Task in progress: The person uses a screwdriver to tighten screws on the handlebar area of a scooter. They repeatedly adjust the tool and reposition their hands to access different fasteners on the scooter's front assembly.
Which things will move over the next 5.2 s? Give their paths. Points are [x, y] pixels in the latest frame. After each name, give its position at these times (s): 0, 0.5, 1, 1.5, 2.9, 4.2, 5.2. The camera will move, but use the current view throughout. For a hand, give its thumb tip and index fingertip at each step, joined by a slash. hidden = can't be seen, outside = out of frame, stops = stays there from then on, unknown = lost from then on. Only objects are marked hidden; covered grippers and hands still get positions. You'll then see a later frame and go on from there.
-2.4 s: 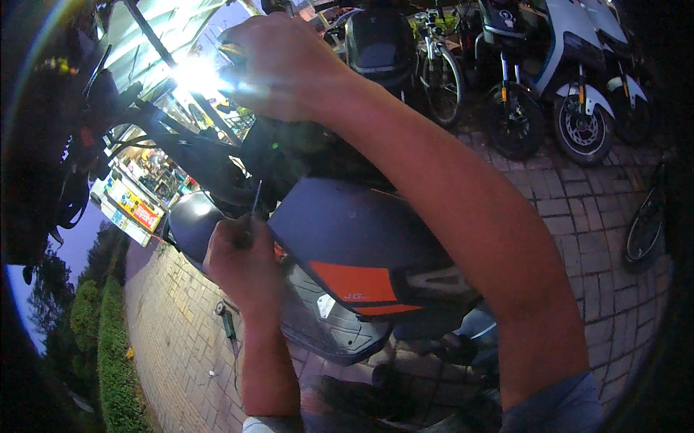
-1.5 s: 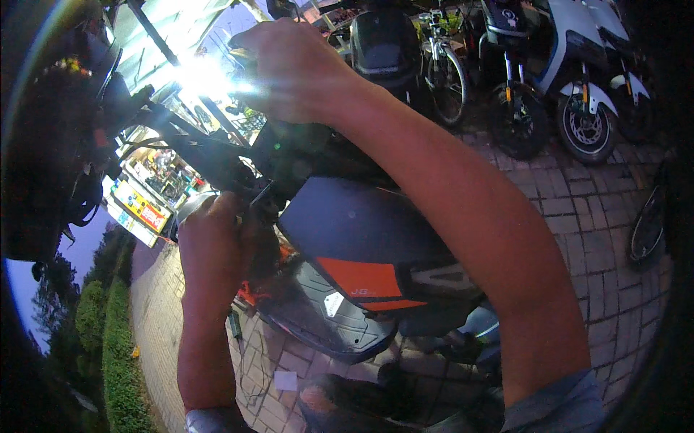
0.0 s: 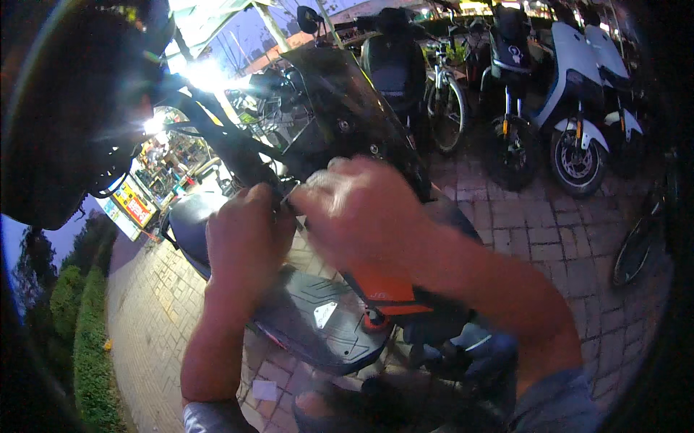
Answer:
small metal hex key: [288, 196] [298, 191] [299, 190] hidden [293, 168] [297, 194] [295, 190]
left hand: [280, 210]/[268, 209] [291, 208]/[282, 209] [296, 202]/[294, 200] [290, 178]/[283, 185] [277, 165]/[278, 158] [288, 213]/[281, 211] [284, 209]/[280, 204]
right hand: [318, 224]/[308, 199] [318, 241]/[318, 222] [327, 127]/[327, 114] [308, 49]/[324, 55] [313, 49]/[324, 51] [309, 56]/[321, 56] [304, 57]/[314, 57]

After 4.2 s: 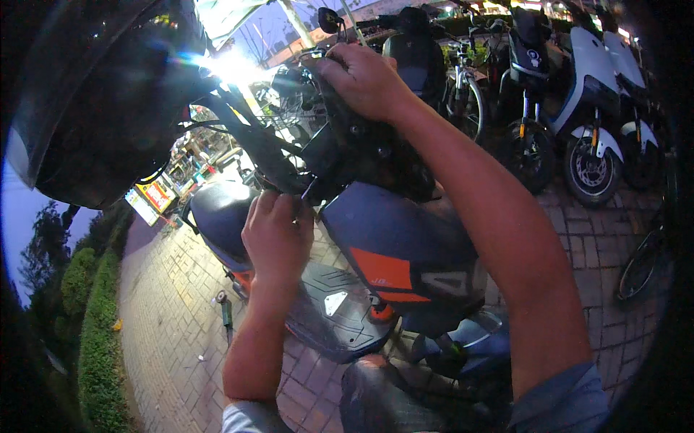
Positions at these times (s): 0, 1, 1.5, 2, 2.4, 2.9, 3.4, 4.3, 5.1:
left hand: [301, 205]/[295, 203] [297, 201]/[293, 197] [309, 210]/[305, 211] [307, 209]/[302, 211] [294, 203]/[287, 197] [286, 155]/[284, 152] [302, 208]/[296, 203] [298, 200]/[292, 198] [298, 203]/[290, 197]

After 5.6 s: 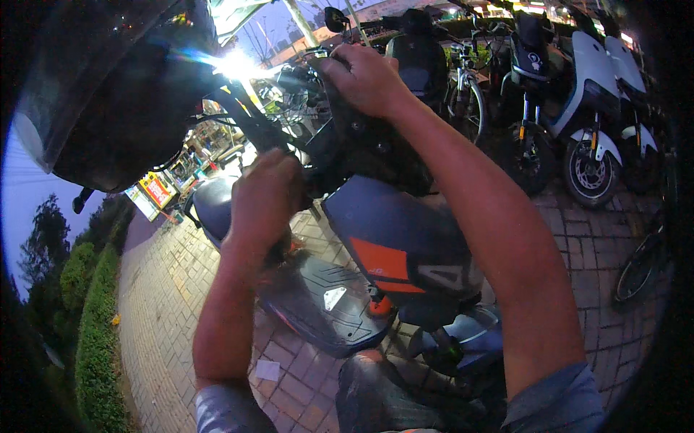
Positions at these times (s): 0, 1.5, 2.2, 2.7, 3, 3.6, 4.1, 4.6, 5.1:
left hand: [296, 179]/[292, 173] [311, 203]/[304, 202] [306, 197]/[301, 200] [310, 198]/[302, 200] [299, 191]/[289, 187] [303, 189]/[291, 185] [301, 187]/[288, 187] [288, 163]/[285, 159] [290, 156]/[288, 150]
right hand: [319, 66]/[336, 66] [321, 65]/[336, 66] [321, 66]/[335, 67] [320, 67]/[335, 65] [315, 69]/[331, 65] [314, 84]/[327, 65] [313, 71]/[328, 66] stops

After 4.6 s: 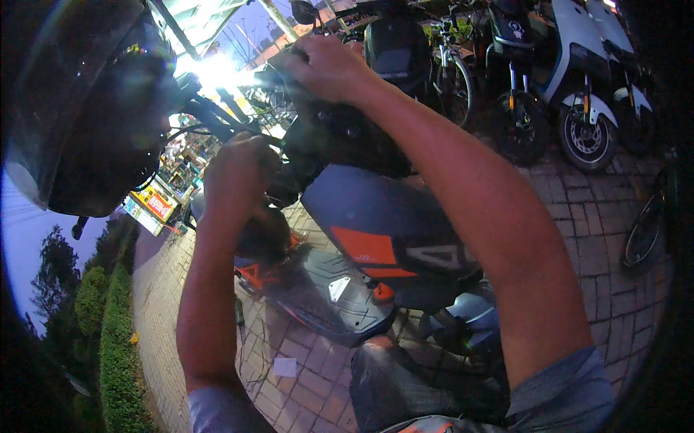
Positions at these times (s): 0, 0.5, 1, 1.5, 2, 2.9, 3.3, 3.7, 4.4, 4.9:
small metal hex key: [291, 173] [291, 173] [292, 174] [297, 179] [294, 180] [288, 170] [287, 170] [282, 152] [285, 203] [300, 216]
left hand: [268, 161]/[264, 157] [269, 154]/[267, 147] [288, 194]/[281, 191] [294, 198]/[287, 199] [294, 194]/[287, 199] [278, 181]/[270, 180] [274, 183]/[267, 181] [269, 154]/[269, 148] [274, 218]/[270, 218] [289, 226]/[293, 219]
right hand: [278, 66]/[299, 60] [279, 65]/[296, 57] [282, 62]/[303, 58] [279, 65]/[295, 57] [282, 67]/[296, 61] [279, 75]/[284, 60] [278, 71]/[288, 55] [275, 67]/[295, 49] [305, 56]/[314, 38] [334, 219]/[313, 209]

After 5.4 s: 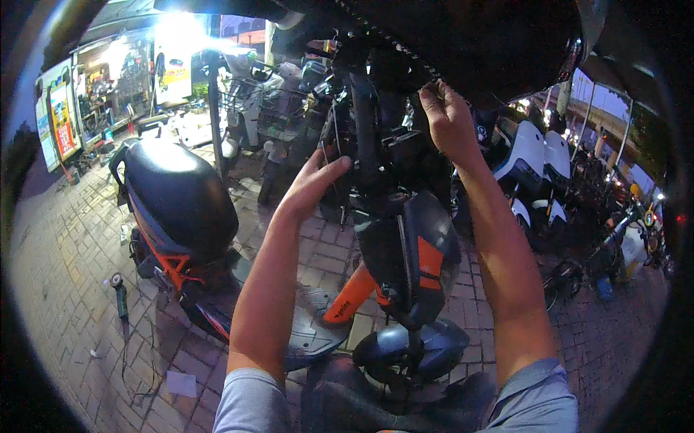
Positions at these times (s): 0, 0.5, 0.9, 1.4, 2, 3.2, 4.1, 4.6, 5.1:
left hand: [347, 159]/[343, 148] [353, 165]/[352, 153] [351, 164]/[351, 153] [325, 165]/[324, 152] [311, 161]/[314, 159] [331, 162]/[334, 154] [328, 165]/[321, 153] [359, 191]/[370, 166] [369, 188]/[373, 176]
right hand: [424, 92]/[421, 84] [428, 96]/[428, 88] [428, 96]/[428, 87] [400, 106]/[406, 102] [397, 165]/[402, 152] [391, 188]/[393, 180] [378, 188]/[375, 180] [383, 194]/[383, 182] [388, 198]/[387, 188]

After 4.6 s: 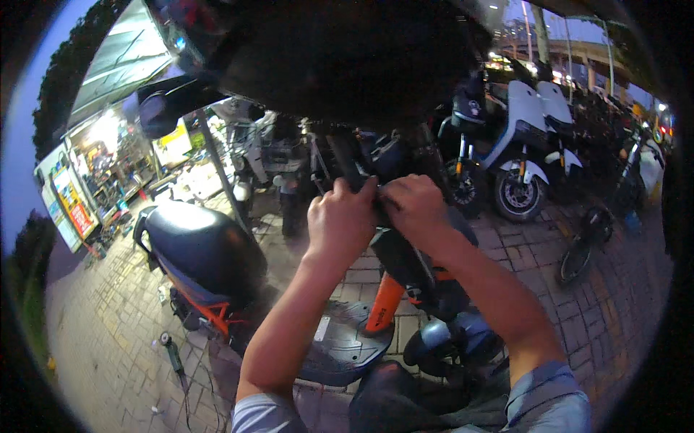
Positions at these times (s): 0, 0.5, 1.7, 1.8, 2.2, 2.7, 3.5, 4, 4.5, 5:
left hand: [364, 206]/[368, 180] [374, 201]/[374, 188] [338, 195]/[338, 180] [337, 196]/[338, 177] [333, 199]/[332, 173] [300, 178]/[303, 165] [359, 194]/[338, 173] [357, 194]/[337, 167] [310, 178]/[294, 161] [347, 190]/[332, 170]
right hand: [387, 203]/[384, 192] [392, 205]/[388, 196] [350, 202]/[349, 189] [349, 199]/[348, 188] [346, 189]/[343, 178] [347, 187]/[343, 177] [367, 160]/[364, 152] [356, 163]/[357, 161] [318, 167]/[321, 157] [360, 198]/[355, 189]

